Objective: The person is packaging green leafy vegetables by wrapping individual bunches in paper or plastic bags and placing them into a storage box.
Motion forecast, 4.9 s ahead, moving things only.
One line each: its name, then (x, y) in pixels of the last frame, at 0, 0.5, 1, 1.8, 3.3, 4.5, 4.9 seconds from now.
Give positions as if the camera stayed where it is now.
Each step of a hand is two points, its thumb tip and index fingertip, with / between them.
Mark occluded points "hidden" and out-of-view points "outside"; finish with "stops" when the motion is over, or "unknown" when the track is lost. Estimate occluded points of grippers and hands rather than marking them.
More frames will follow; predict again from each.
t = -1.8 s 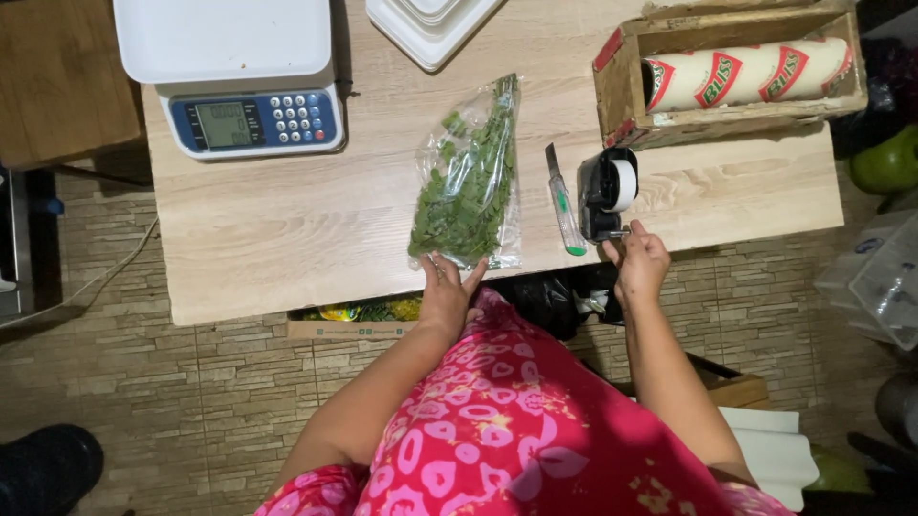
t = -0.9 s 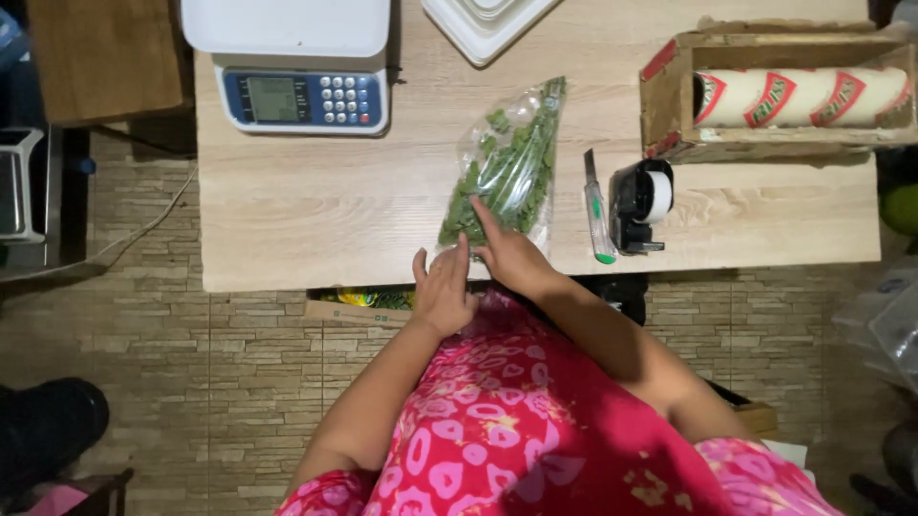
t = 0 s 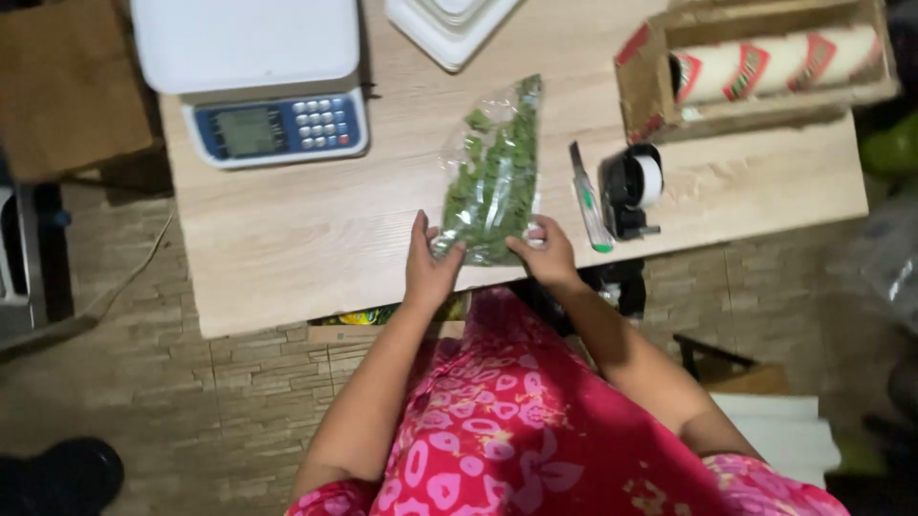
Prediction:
clear bag of leafy herbs: (493, 179) (536, 133) (515, 151) (515, 151) hidden hidden hidden
long white paper sheets: (782, 434) (782, 434) (782, 434) (782, 434) (802, 453) (751, 428) (741, 420)
left hand: (462, 248)/(424, 216) (499, 193)/(476, 158) (499, 384)/(505, 374) (628, 441)/(628, 434) (673, 392)/(673, 379) (737, 468)/(755, 455) (733, 467)/(756, 455)
right hand: (507, 238)/(535, 216) (560, 275)/(577, 256) (566, 420)/(560, 417) (651, 512)/(650, 508) (717, 446)/(718, 458) (655, 461)/(653, 459) (678, 485)/(673, 480)

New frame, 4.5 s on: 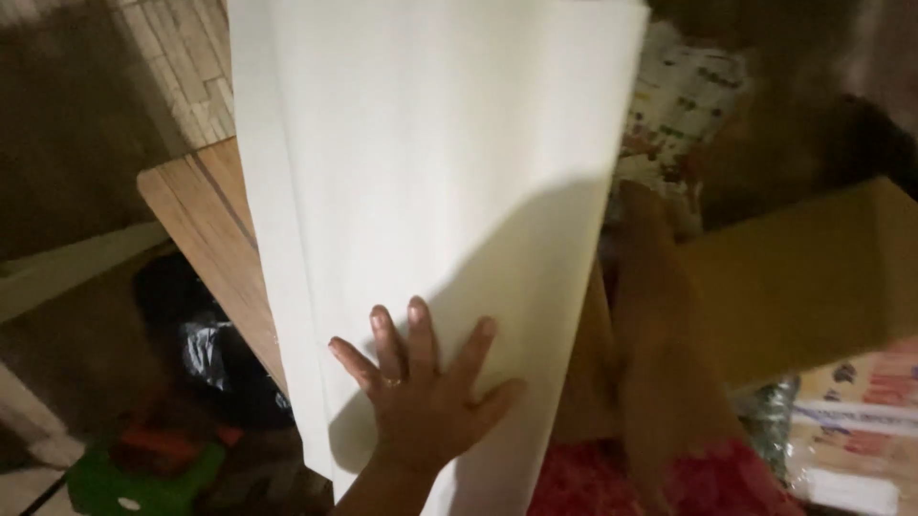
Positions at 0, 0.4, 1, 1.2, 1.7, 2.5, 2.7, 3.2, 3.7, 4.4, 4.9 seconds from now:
colorful printed paper with purple title panel: (681, 107) (673, 109) hidden hidden hidden hidden hidden hidden hidden hidden outside
long white paper sheets: (438, 229) (429, 231) (415, 337) stops
left hand: (525, 378)/(485, 316) (525, 377)/(484, 315) outside unknown
right hand: (616, 198)/(618, 183) (670, 175)/(664, 164) unknown

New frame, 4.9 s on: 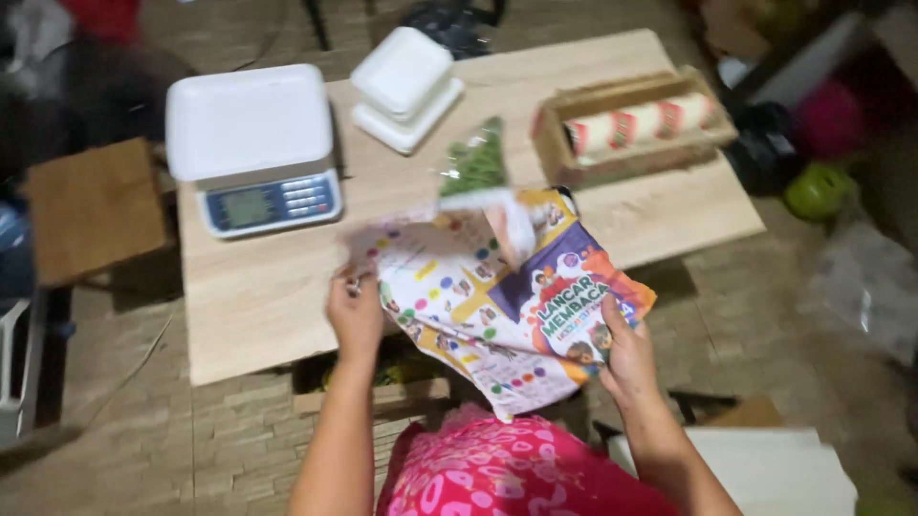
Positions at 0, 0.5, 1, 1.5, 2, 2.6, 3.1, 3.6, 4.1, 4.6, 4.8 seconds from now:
clear bag of leafy herbs: (475, 162) (475, 162) (486, 187) (499, 109) (394, 261) (393, 269) (397, 258) (374, 252) (380, 251) (391, 244) (378, 237)
colorful printed paper with purple title panel: (495, 301) (413, 233) (405, 227) (399, 236) (394, 222) (387, 230) (397, 230) (392, 234) (396, 228) (394, 223) (391, 214)
left hand: (376, 265)/(369, 261) (377, 276)/(347, 268) (381, 277)/(377, 261) (369, 342)/(411, 287) (408, 328)/(410, 309) (387, 303)/(393, 302) (382, 273)/(392, 269) (314, 270)/(322, 268) (389, 285)/(378, 253) (395, 273)/(376, 258) (386, 248)/(368, 249)
right hand: (606, 291)/(599, 290) (487, 256)/(486, 253) (497, 172)/(464, 162) (547, 106)/(535, 84) (447, 288)/(447, 255) (403, 299)/(390, 287) (413, 272)/(422, 275) (413, 267)/(419, 273) (410, 261)/(415, 259) (389, 273)/(401, 249) (378, 250)/(395, 245)

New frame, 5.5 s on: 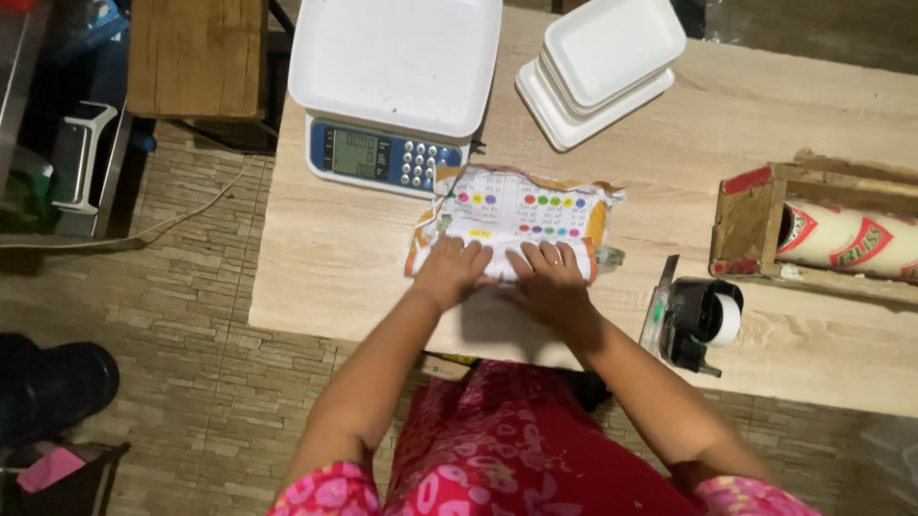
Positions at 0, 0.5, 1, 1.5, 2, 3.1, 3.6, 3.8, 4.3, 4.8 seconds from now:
colorful printed paper with purple title panel: (514, 229) (513, 264) (502, 244) (549, 310) (634, 397) (691, 411) (710, 459) (709, 455) (668, 432) (671, 474)
left hand: (497, 282)/(485, 251) (499, 294)/(496, 268) (499, 290)/(486, 276) (574, 359)/(563, 317) (640, 407)/(656, 395) (671, 430)/(676, 405) (718, 511)/(719, 463) (716, 511)/(714, 457) (655, 465)/(654, 437) (663, 492)/(658, 473)
right hand: (496, 281)/(512, 249) (495, 295)/(518, 269) (511, 281)/(530, 267) (560, 331)/(552, 313) (759, 424)/(779, 422) outside (694, 466)/(682, 455) (684, 457)/(674, 456) (740, 431)/(749, 415) (697, 375)/(706, 361)

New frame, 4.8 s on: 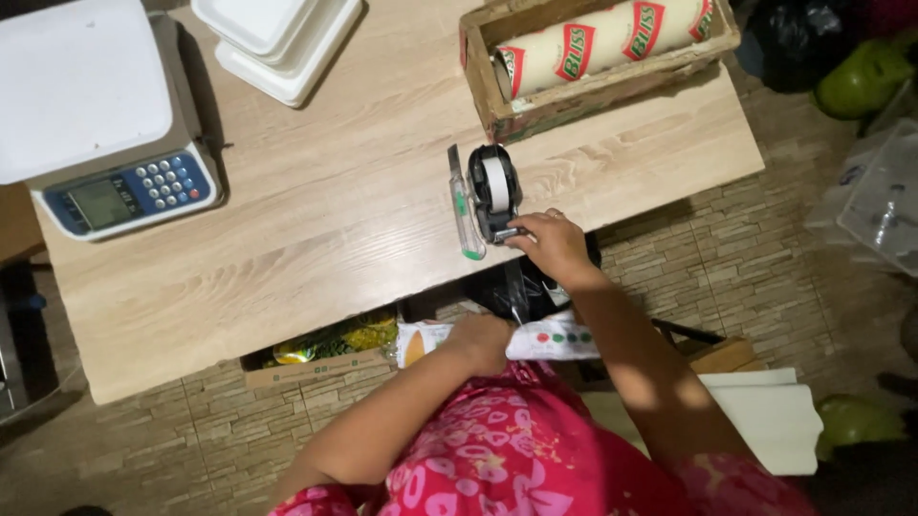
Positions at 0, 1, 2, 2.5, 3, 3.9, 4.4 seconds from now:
colorful printed paper with purple title panel: (509, 341) (490, 333) (536, 339) (585, 377) (551, 365) (546, 369) (551, 358)
black plastic bag: (519, 290) (519, 290) (519, 290) (519, 290) (519, 290) (631, 264) (697, 332)
left hand: (502, 360)/(504, 347) (497, 332)/(501, 327) (564, 356)/(556, 355) (529, 382)/(548, 370) (520, 337)/(524, 339) (532, 342)/(523, 336) (542, 387)/(540, 374)
right hand: (512, 243)/(515, 227) (509, 279)/(509, 276) (542, 393)/(539, 366) (575, 379)/(567, 388) (548, 371)/(553, 375) (548, 375)/(552, 365) (555, 343)/(546, 349)

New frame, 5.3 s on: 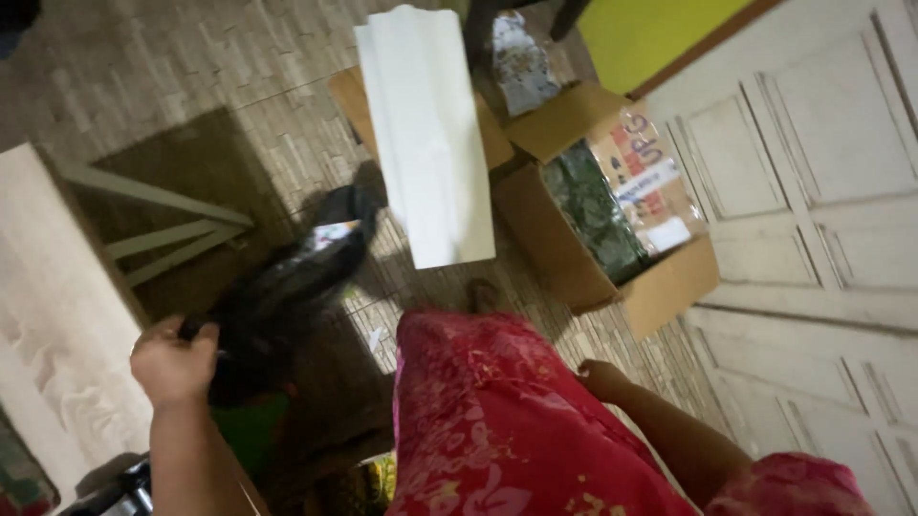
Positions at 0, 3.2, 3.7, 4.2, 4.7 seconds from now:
clear bag of small green vegetables: hidden (623, 224) (712, 193) (697, 324) outside
right hand: (563, 373)/(577, 373) (621, 243)/(631, 251) (737, 201)/(754, 213) (718, 278)/(726, 287) outside

